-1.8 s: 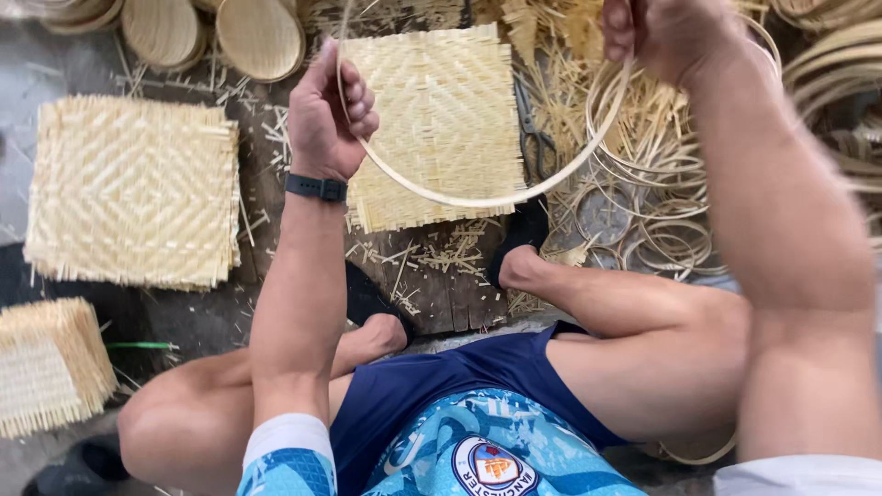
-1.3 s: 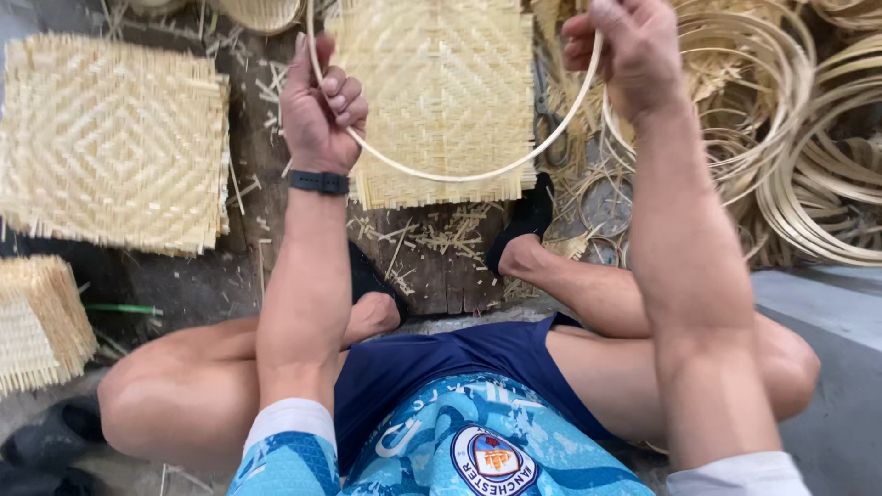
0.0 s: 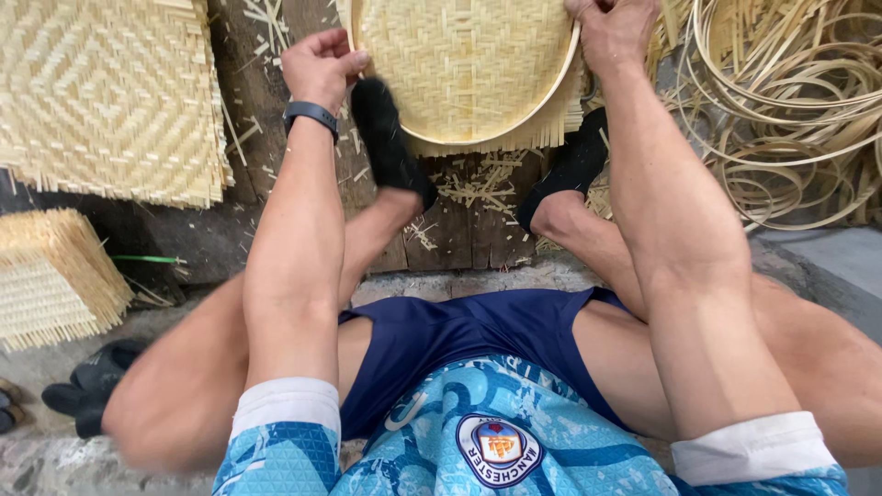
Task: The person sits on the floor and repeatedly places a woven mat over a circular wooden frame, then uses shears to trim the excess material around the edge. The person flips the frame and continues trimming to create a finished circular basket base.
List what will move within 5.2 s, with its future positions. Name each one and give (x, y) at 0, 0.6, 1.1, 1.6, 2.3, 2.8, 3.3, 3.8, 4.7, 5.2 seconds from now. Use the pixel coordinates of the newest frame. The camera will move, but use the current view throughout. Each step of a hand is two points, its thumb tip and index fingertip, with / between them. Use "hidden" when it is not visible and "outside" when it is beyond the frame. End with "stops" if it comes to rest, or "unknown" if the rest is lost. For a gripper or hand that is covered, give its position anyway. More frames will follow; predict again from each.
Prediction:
large bamboo hoop: (464, 34) (465, 31) (480, 11) outside (470, 19) (473, 40) (462, 42) (457, 40) (480, 47) (479, 79)
woven bamboo mat: (464, 48) (464, 48) outside outside (471, 5) (473, 39) (462, 42) (457, 40) (481, 43) (483, 76)
round wooden frame: hidden hidden hidden hidden hidden hidden hidden hidden (478, 47) (477, 79)
right hand: outside (578, 3)/outside (414, 116)/(409, 53) outside outside outside (739, 48)/(749, 42) (543, 67)/(556, 55) (532, 39)/outside (522, 73)/(520, 33)

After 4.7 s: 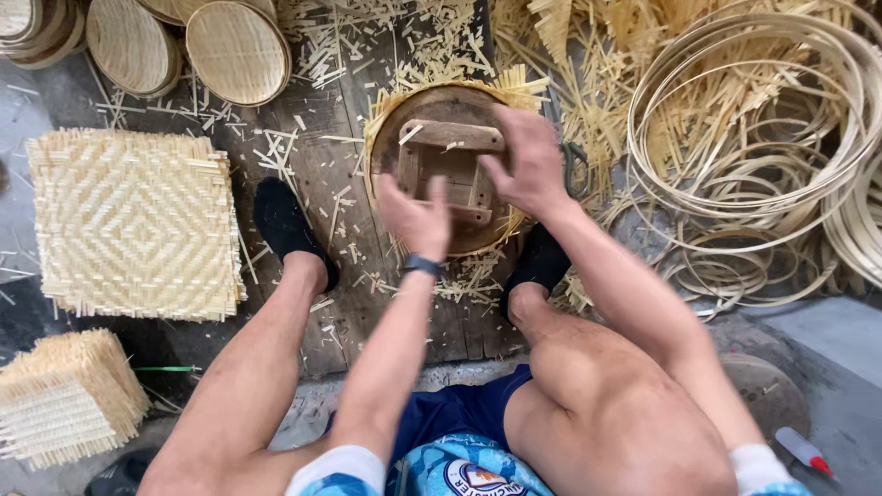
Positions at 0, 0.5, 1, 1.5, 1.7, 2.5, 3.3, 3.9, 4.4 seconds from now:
large bamboo hoop: (448, 168) (451, 192) (447, 178) (445, 174) (443, 174) (444, 176) (441, 181) stops
woven bamboo mat: (448, 165) (454, 189) (451, 175) (442, 172) (442, 172) (446, 176) (441, 184) (437, 186) (434, 187)
round wooden frame: (446, 168) (450, 192) (446, 178) (445, 174) (443, 174) (444, 176) (441, 181) stops
metal shears: (568, 149) (568, 149) (558, 136) (565, 177) (539, 165) (528, 138) (512, 130) (511, 129) (518, 137)
left hand: (436, 177)/(381, 170) (429, 206)/(402, 166) (500, 171)/(431, 130) (506, 182)/(441, 129) (505, 181)/(441, 127) (496, 209)/(467, 136) (459, 239)/(493, 174) (499, 210)/(452, 165) (483, 240)/(462, 177)
right hand: (490, 158)/(503, 112) (488, 184)/(480, 154) (558, 188)/(575, 168) (539, 187)/(549, 192) (527, 196)/(539, 205) (545, 154)/(566, 140) (533, 149)/(561, 132) (545, 145)/(551, 128) (535, 144)/(558, 142)

